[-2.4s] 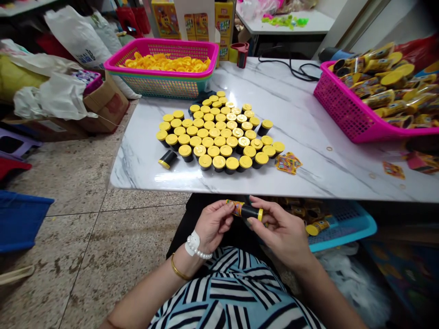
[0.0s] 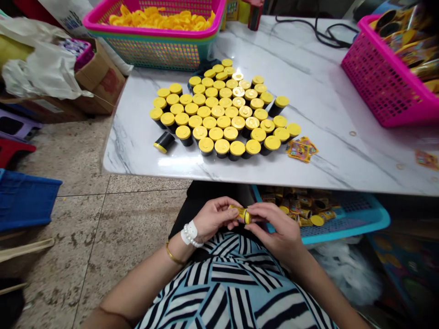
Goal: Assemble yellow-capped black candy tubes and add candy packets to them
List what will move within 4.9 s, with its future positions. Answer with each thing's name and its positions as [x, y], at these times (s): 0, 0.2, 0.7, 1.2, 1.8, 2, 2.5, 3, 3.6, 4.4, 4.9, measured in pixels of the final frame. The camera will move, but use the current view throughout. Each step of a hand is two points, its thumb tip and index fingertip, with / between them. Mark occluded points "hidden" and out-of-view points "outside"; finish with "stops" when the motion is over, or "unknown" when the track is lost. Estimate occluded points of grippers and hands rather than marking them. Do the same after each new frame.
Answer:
black tube with yellow cap: [244, 216] [243, 211] [243, 216] [237, 217] [236, 223] [236, 223] [239, 227] hidden hidden hidden hidden
yellow printed packet sleeve: [238, 213] [237, 210] [239, 215] [235, 216] [235, 221] [235, 222] [239, 225] hidden hidden hidden hidden
yellow printed packet sleeve: hidden hidden hidden hidden hidden hidden hidden hidden [301, 146] [254, 204] [252, 207]
left hand: [244, 209]/[244, 207] [248, 212]/[247, 209] [247, 225]/[249, 213] [241, 222]/[237, 215] [238, 210]/[239, 218] [236, 208]/[235, 222] [246, 208]/[244, 225] [255, 210]/[254, 212] [245, 207]/[244, 213] [250, 197]/[245, 201] [244, 200]/[243, 204]
right hand: [250, 223]/[248, 213] [246, 221]/[249, 211] [247, 218]/[247, 218] [240, 221]/[242, 219] [240, 225]/[240, 220] [240, 228]/[239, 224] [245, 229]/[242, 228] [296, 189]/[299, 174] [298, 155]/[299, 148] [258, 205]/[253, 212] [258, 209]/[257, 219]

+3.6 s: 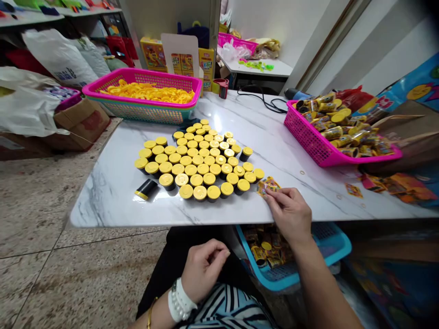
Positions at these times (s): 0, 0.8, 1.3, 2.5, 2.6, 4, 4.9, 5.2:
black tube with yellow cap: [145, 190] [145, 190] [145, 190] [149, 185] [156, 190] [246, 248] [246, 254] [245, 259]
yellow printed packet sleeve: [268, 187] [237, 248] [235, 251] [127, 266] [133, 269] [229, 251] stops
left hand: [228, 252]/[228, 259] [232, 241]/[228, 245] [227, 245]/[226, 249] [121, 266]/[120, 268] [126, 266]/[126, 267] [231, 248]/[224, 253] [233, 244]/[228, 247] [230, 246]/[226, 248]
right hand: [267, 195]/[267, 189] [241, 249]/[237, 256] [241, 252]/[242, 265] [138, 208]/[131, 199] [135, 212]/[133, 208] [245, 253]/[239, 240] [244, 260]/[248, 249] [243, 267]/[246, 255]

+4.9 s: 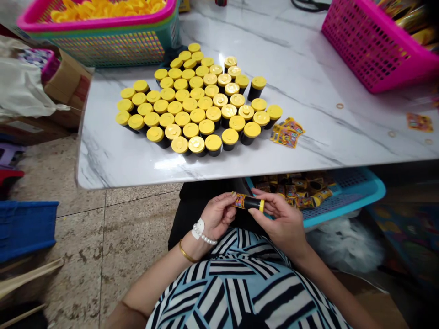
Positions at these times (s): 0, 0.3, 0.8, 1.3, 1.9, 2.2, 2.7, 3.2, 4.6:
black tube with yellow cap: [254, 204] [253, 208] [250, 207] [244, 210] [249, 205] [253, 209] [280, 193] hidden hidden
yellow printed packet sleeve: [239, 201] [238, 204] [239, 203] [237, 204] [244, 204] [249, 209] [276, 190] hidden hidden
left hand: [239, 196]/[235, 199] [237, 198]/[234, 200] [235, 200]/[235, 201] [253, 207]/[250, 204] [252, 211]/[252, 202] [250, 198]/[247, 209] [256, 200]/[261, 207] [253, 206]/[251, 206] [222, 202]/[223, 205]
right hand: [251, 209]/[256, 200] [250, 215]/[254, 205] [247, 214]/[251, 202] [248, 217]/[247, 203] [250, 211]/[252, 206] [257, 212]/[253, 205] [284, 201]/[283, 196] [251, 148]/[251, 128] [238, 199]/[240, 210]

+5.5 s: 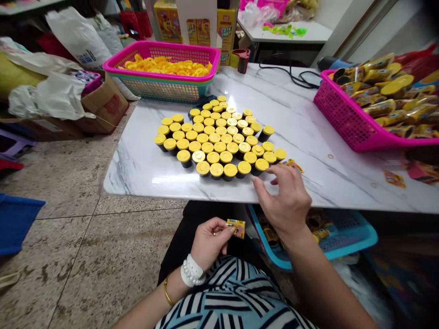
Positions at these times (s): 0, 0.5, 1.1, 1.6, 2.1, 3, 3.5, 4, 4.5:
black tube with yellow cap: [261, 166] [260, 167] [257, 218] [257, 227] [247, 231] [255, 241] [256, 244] [253, 248] [253, 250]
yellow printed packet sleeve: [236, 228] [238, 220] [243, 213] [244, 220] [240, 228] [252, 238] [254, 241] [251, 245] [251, 247]
left hand: [237, 226]/[231, 232] [240, 217]/[233, 219] [243, 212]/[241, 213] [242, 216]/[240, 216] [247, 234]/[247, 220] [257, 240]/[257, 235] [251, 234]/[254, 235] [252, 231]/[250, 243] [255, 234]/[252, 245]
right hand: [259, 180]/[267, 174] [256, 169]/[262, 168] [261, 222]/[260, 211] [256, 232]/[257, 222] [252, 238]/[251, 222] [259, 240]/[256, 244] [260, 252]/[261, 245] [258, 254]/[255, 246] [259, 255]/[258, 251]

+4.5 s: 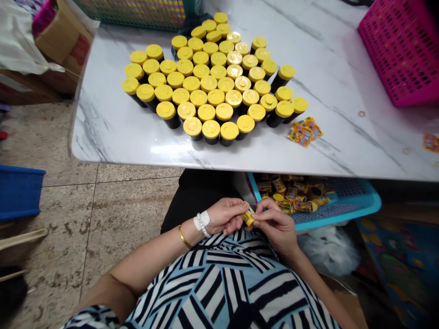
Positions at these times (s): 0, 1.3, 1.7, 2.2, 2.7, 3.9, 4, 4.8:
black tube with yellow cap: [248, 218] [272, 197] [275, 197] [266, 203] [261, 204] hidden hidden hidden
yellow printed packet sleeve: [247, 215] [270, 196] [272, 200] [262, 202] [255, 204] hidden hidden hidden
yellow printed packet sleeve: hidden hidden hidden hidden hidden [295, 146] [278, 144] [240, 196]
left hand: [252, 203]/[248, 213] [265, 199]/[258, 200] [274, 209]/[267, 196] [263, 204]/[259, 200] [256, 202]/[254, 206] [265, 185]/[263, 187] [266, 186]/[264, 189] [241, 196]/[241, 198]
right hand: [254, 222]/[254, 219] [274, 200]/[271, 191] [273, 207]/[273, 193] [261, 209]/[262, 198] [256, 208]/[257, 202] [299, 151]/[298, 152] [300, 144]/[302, 137] [246, 203]/[249, 191]

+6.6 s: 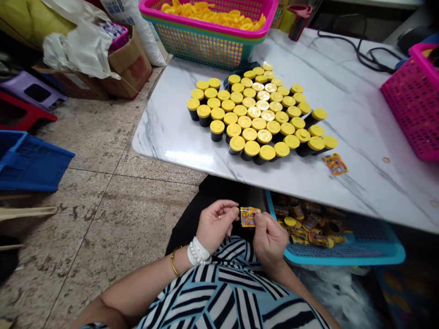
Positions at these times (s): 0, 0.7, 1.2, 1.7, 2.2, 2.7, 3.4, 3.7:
black tube with yellow cap: [281, 151] [281, 151] [277, 160] [281, 200] [277, 204] [278, 209] [279, 210] [273, 211]
yellow printed packet sleeve: [250, 217] [247, 212] [255, 199] [260, 195] [258, 198] [257, 198] [260, 204] [260, 206]
left hand: [239, 207]/[237, 210] [250, 207]/[248, 210] [257, 194]/[254, 196] [262, 193]/[259, 195] [261, 196]/[258, 198] [259, 195]/[256, 197] [260, 200]/[257, 203] [259, 201]/[258, 205]
right hand: [257, 217]/[255, 232] [277, 182]/[279, 170] [280, 164]/[282, 157] [290, 207]/[291, 195] [285, 211]/[287, 198] [277, 218]/[284, 203] [284, 213]/[284, 205] [273, 217]/[277, 206]

